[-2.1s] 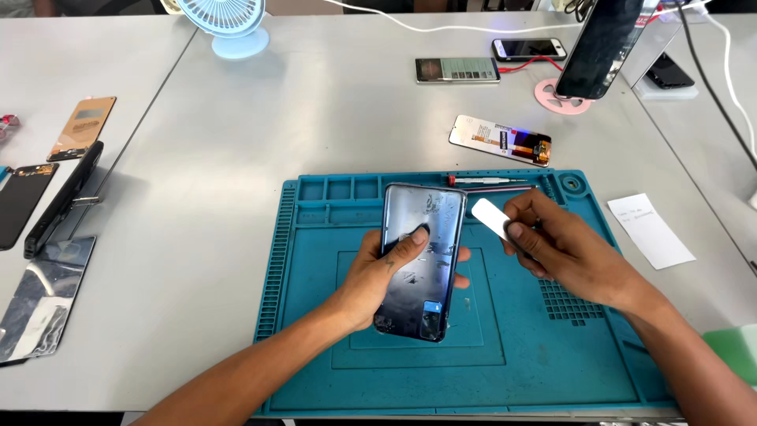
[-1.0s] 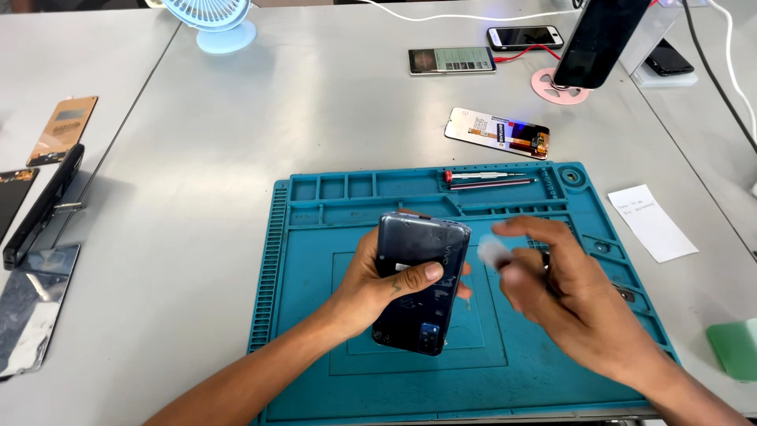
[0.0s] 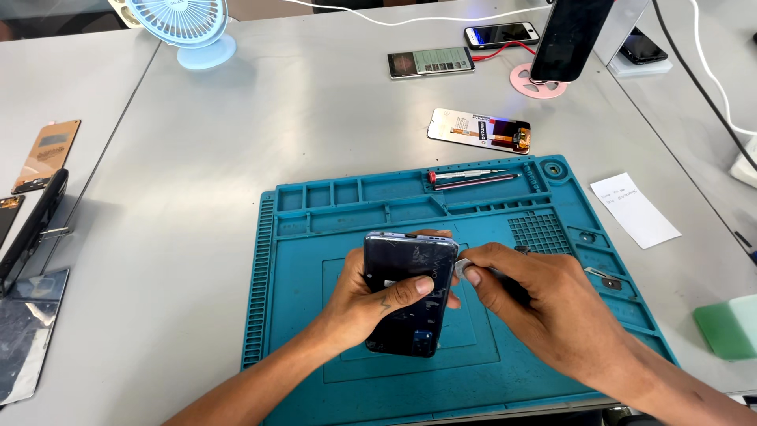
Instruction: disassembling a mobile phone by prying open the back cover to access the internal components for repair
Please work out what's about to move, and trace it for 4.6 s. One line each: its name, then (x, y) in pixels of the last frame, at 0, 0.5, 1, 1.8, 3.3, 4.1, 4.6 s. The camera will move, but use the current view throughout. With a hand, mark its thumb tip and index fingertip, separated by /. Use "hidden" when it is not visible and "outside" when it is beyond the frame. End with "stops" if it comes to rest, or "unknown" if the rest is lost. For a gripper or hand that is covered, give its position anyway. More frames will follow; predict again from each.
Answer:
dark blue smartphone: (409, 295) (410, 295) (409, 300) (393, 281) (400, 292) (410, 321) (411, 327)
flat metal pry tool: (503, 284) (503, 285) (495, 297) (479, 284) (486, 309) (494, 283) (496, 285)
left hand: (431, 284)/(449, 249) (438, 283)/(447, 243) (443, 287)/(438, 246) (417, 259)/(422, 237) (428, 272)/(422, 261) (432, 277)/(433, 253) (434, 279)/(442, 260)
right hand: (471, 276)/(453, 277) (471, 274)/(459, 264) (461, 286)/(452, 282) (465, 287)/(439, 279) (451, 292)/(451, 297) (457, 310)/(437, 259) (465, 288)/(445, 265)

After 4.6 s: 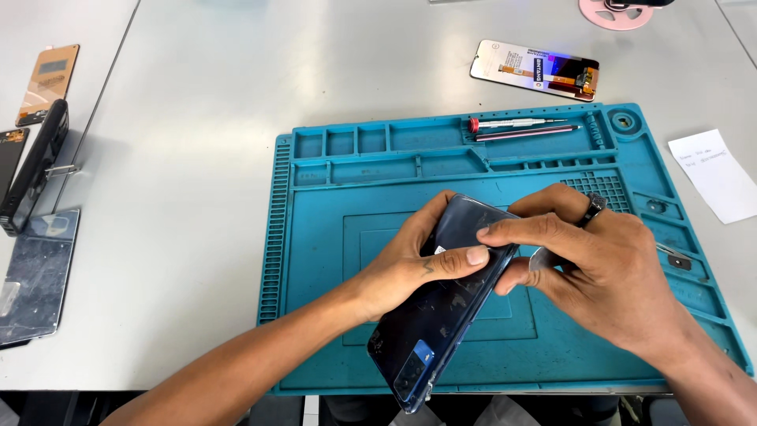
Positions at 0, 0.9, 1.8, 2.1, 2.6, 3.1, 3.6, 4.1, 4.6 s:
dark blue smartphone: (444, 301) (461, 281) (489, 225) (455, 216) (400, 184) (413, 213) (416, 232) (360, 315) (388, 330)
flat metal pry tool: (550, 260) (579, 244) (622, 239) (606, 237) (572, 231) (585, 276) (583, 348) (565, 402) outside
left hand: (481, 252)/(485, 226) (477, 247)/(495, 201) (455, 238)/(462, 210) (392, 186)/(363, 112) (422, 202)/(423, 176) (432, 227)/(433, 215) (429, 248)/(427, 224) (331, 300)/(349, 270) (358, 317)/(370, 293)
right hand: (509, 259)/(490, 233) (532, 248)/(523, 218) (568, 262)/(586, 175) (541, 224)/(544, 222) (588, 220)/(558, 193) (522, 283)/(479, 264) (496, 323)/(515, 315) (505, 382)/(523, 378) (500, 415)/(532, 396)

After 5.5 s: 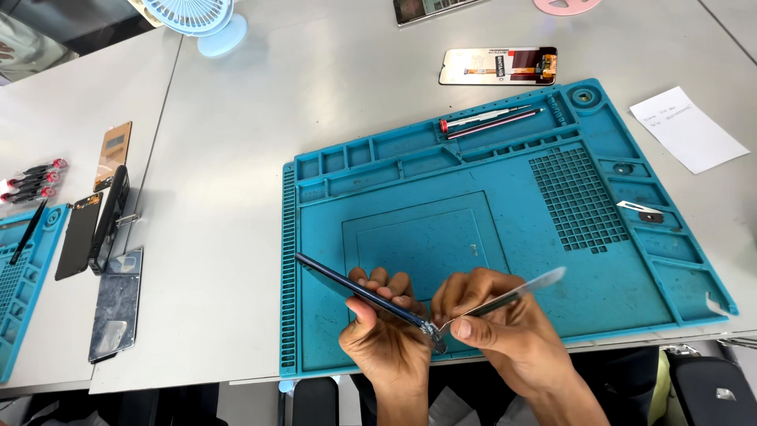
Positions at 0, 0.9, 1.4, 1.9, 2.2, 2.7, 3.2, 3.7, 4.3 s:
dark blue smartphone: (369, 299) (367, 291) (367, 299) (379, 285) (378, 284) (386, 278) (384, 278) (382, 280) (375, 284)
flat metal pry tool: (503, 299) (560, 232) stops
SIM card tray: hidden hidden hidden hidden hidden hidden hidden (469, 283) (387, 173)
left hand: (354, 300)/(359, 282) (365, 289)/(369, 267) (374, 299)/(361, 274) (377, 284)/(353, 259) (376, 284)/(353, 259) (380, 281)/(358, 255) (380, 279)/(358, 253) (380, 279)/(354, 254) (370, 283)/(346, 258)
right hand: (451, 326)/(464, 323) (534, 259)/(556, 200) (458, 280)/(462, 268) (468, 287)/(472, 281) (456, 285)/(459, 273) (471, 291)/(459, 271) (468, 292)/(461, 273) (477, 286)/(474, 286) (386, 172)/(392, 174)

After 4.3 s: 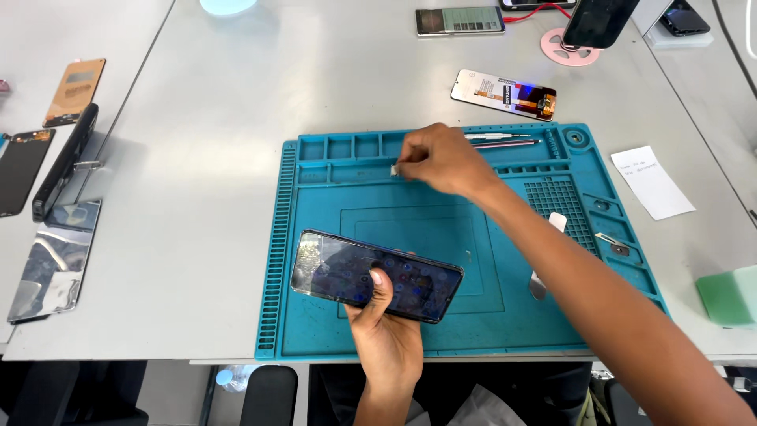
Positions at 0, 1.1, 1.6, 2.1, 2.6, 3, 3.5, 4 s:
dark blue smartphone: (376, 276) (378, 275) (381, 274) (391, 301) (397, 303) (397, 304) (404, 307) (399, 303)
flat metal pry tool: (548, 254) (548, 258) (566, 229) (571, 278) (579, 342) (504, 377) (572, 378) (563, 338)
left hand: (375, 273)/(347, 247) (374, 274)/(351, 246) (376, 273)/(353, 247) (385, 300)/(375, 272) (409, 310)/(392, 296) (417, 309)/(397, 294) (429, 321)/(407, 302) (422, 314)/(404, 295)
right hand: (398, 169)/(404, 172) (565, 256)/(557, 263) (591, 262)/(564, 242) (541, 288)/(539, 283) (503, 341)/(519, 332) (482, 343)/(483, 338) (488, 335)/(502, 329) (486, 329)/(503, 322)

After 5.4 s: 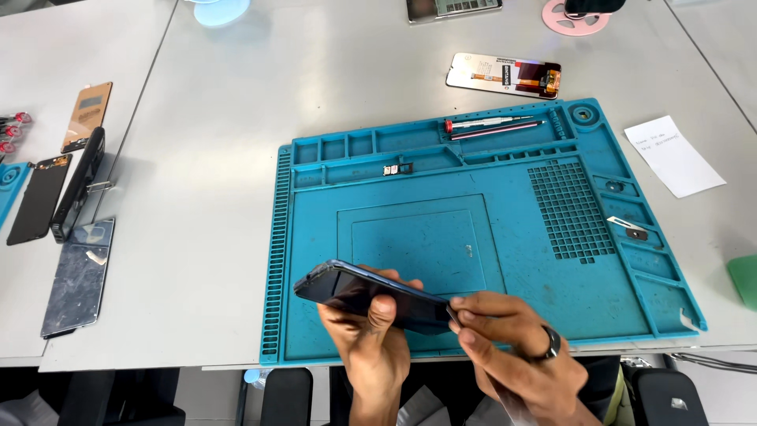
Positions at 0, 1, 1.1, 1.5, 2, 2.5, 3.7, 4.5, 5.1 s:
dark blue smartphone: (376, 297) (377, 308) (377, 306) (378, 299) (371, 295) (388, 292) (424, 299) (426, 264) (398, 273)
flat metal pry tool: (491, 373) (502, 385) (502, 389) (497, 330) (565, 326) (568, 308) (532, 365) (545, 347) (648, 346)
left hand: (387, 300)/(361, 275) (414, 320)/(375, 300) (419, 321)/(381, 300) (424, 306)/(385, 296) (414, 303)/(376, 292) (427, 302)/(391, 289) (452, 299)/(429, 303) (421, 267)/(402, 275) (397, 275)/(395, 274)
right hand: (457, 342)/(461, 330) (447, 334)/(458, 328) (444, 331)/(454, 329) (437, 298)/(463, 292) (500, 313)/(532, 302) (470, 305)/(497, 288) (486, 325)/(493, 305) (484, 279)/(492, 279) (551, 307)/(580, 302)

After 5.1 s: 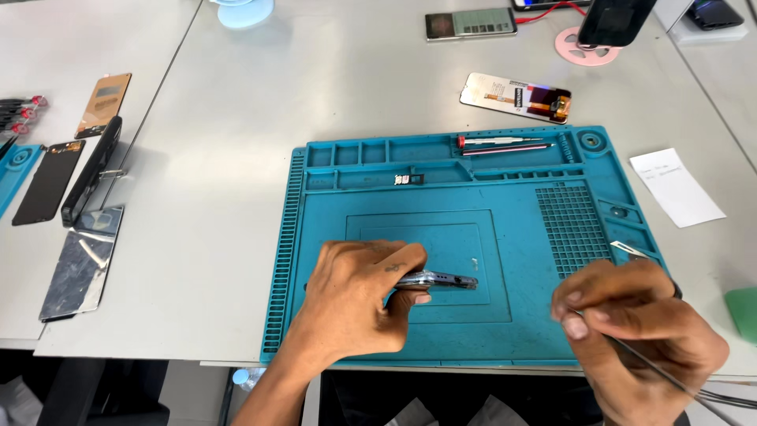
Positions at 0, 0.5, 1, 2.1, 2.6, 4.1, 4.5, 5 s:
dark blue smartphone: (408, 282) (401, 292) (407, 284) (404, 288) (410, 291) (423, 293) (422, 285) (427, 289)
flat metal pry tool: (653, 368) (563, 343) (509, 363) (550, 354) (564, 330) (588, 348) (563, 345) (539, 364)
left hand: (407, 283)/(406, 282) (398, 294)/(402, 292) (406, 285)/(407, 285) (416, 298)/(425, 290) (422, 311)/(453, 292) (447, 312)/(463, 295) (428, 308)/(437, 276) (427, 293)/(403, 285)
right hand: (558, 324)/(588, 320) (484, 321)/(504, 316) (466, 311)/(470, 315) (484, 316)/(504, 315) (501, 317)/(521, 314) (505, 310)/(519, 308) (499, 297)/(504, 291) (503, 303)/(517, 322)

